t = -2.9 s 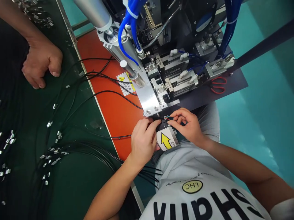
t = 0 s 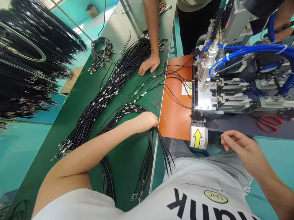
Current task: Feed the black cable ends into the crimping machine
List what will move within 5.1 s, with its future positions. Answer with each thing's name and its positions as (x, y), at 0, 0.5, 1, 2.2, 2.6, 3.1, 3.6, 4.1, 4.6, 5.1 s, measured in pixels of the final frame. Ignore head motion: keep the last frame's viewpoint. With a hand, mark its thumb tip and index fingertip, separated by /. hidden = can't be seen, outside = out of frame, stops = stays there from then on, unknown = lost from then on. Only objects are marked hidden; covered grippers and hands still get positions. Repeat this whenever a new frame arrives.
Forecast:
black cable with white label: hidden (173, 139) (163, 115) (173, 113) (173, 117) (173, 119) stops

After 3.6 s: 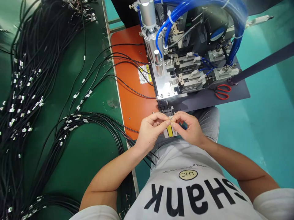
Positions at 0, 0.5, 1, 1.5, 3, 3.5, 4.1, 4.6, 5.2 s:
black cable with white label: (128, 128) (128, 128) (128, 129) (128, 128) (132, 107) stops
left hand: (171, 122)/(168, 122) (171, 122)/(169, 122) (172, 122)/(169, 122) (173, 123)/(170, 123) (164, 110)/(167, 108) stops
right hand: (172, 124)/(173, 126) (172, 124)/(173, 126) (174, 122)/(172, 121) (173, 120)/(173, 122) (173, 104)/(174, 107) stops

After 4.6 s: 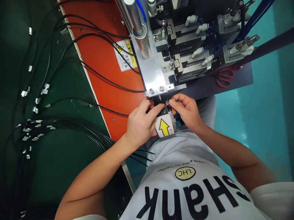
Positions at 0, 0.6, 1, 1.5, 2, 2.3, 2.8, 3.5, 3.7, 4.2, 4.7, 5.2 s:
black cable with white label: (113, 112) (113, 112) (112, 110) (112, 111) (111, 110) (109, 110) (110, 109) (108, 107) (106, 100) (88, 82) (108, 85) (108, 85)
black cable with white label: hidden hidden hidden hidden hidden hidden hidden hidden hidden hidden (92, 164) (87, 152)
left hand: (156, 113)/(164, 106) (157, 113)/(163, 105) (156, 113)/(163, 106) (154, 113)/(163, 106) (154, 113)/(163, 106) (154, 113)/(163, 106) (155, 112)/(161, 108) (145, 122)/(152, 111) (140, 127)/(147, 112) (134, 114)/(138, 98) (103, 167)/(106, 167) (150, 147)/(151, 140)
right hand: (169, 101)/(172, 105) (169, 101)/(172, 105) (169, 101)/(172, 105) (172, 102)/(173, 106) (174, 107)/(172, 109) (172, 104)/(172, 107) (170, 102)/(170, 103) (169, 102)/(172, 104) (170, 102)/(172, 105) (191, 114)/(187, 112) (203, 121)/(199, 116) (185, 139)/(182, 134)

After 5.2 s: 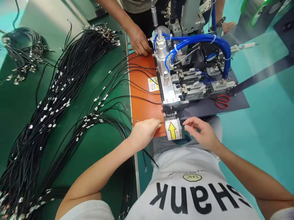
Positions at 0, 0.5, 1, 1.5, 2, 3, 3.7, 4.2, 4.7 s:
black cable with white label: (132, 123) (140, 118) (143, 116) (143, 117) (143, 117) (142, 118) stops
left hand: (163, 129)/(164, 127) (175, 127)/(177, 122) (174, 124)/(175, 119) (173, 125)/(174, 117) (172, 123)/(172, 115) (173, 120)/(172, 121) (175, 123)/(174, 123) stops
right hand: (185, 126)/(183, 125) (176, 124)/(174, 126) (182, 118)/(180, 120) (177, 121)/(178, 122) (177, 122)/(178, 123) (177, 120)/(178, 122) (177, 121)/(178, 123) (177, 125)/(178, 127) (176, 122)/(176, 122)

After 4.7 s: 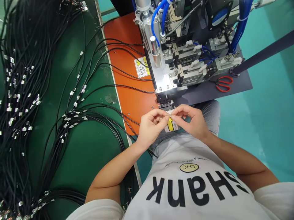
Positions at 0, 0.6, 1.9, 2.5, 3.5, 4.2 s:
black cable with white label: (127, 117) (128, 116) (129, 102) stops
left hand: (172, 117)/(168, 117) (171, 119)/(171, 118) (164, 105)/(169, 100) stops
right hand: (173, 117)/(173, 117) (172, 117)/(174, 119) (172, 97)/(175, 100) (173, 98)/(175, 100) (172, 97)/(174, 99) (172, 97)/(173, 98)

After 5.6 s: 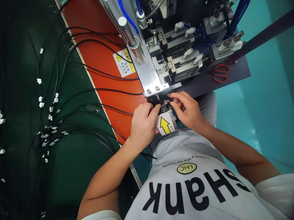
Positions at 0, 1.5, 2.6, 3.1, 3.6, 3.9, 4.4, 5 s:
black cable with white label: (116, 110) (113, 102) (109, 77) stops
black cable with white label: hidden hidden (89, 142) (89, 142) (70, 121) (101, 144) (100, 146) (108, 133)
left hand: (155, 114)/(161, 105) (146, 128)/(146, 111) (64, 81)/(68, 76) unknown
right hand: (173, 104)/(169, 100) (180, 97)/(175, 105) (199, 109)/(194, 109) unknown

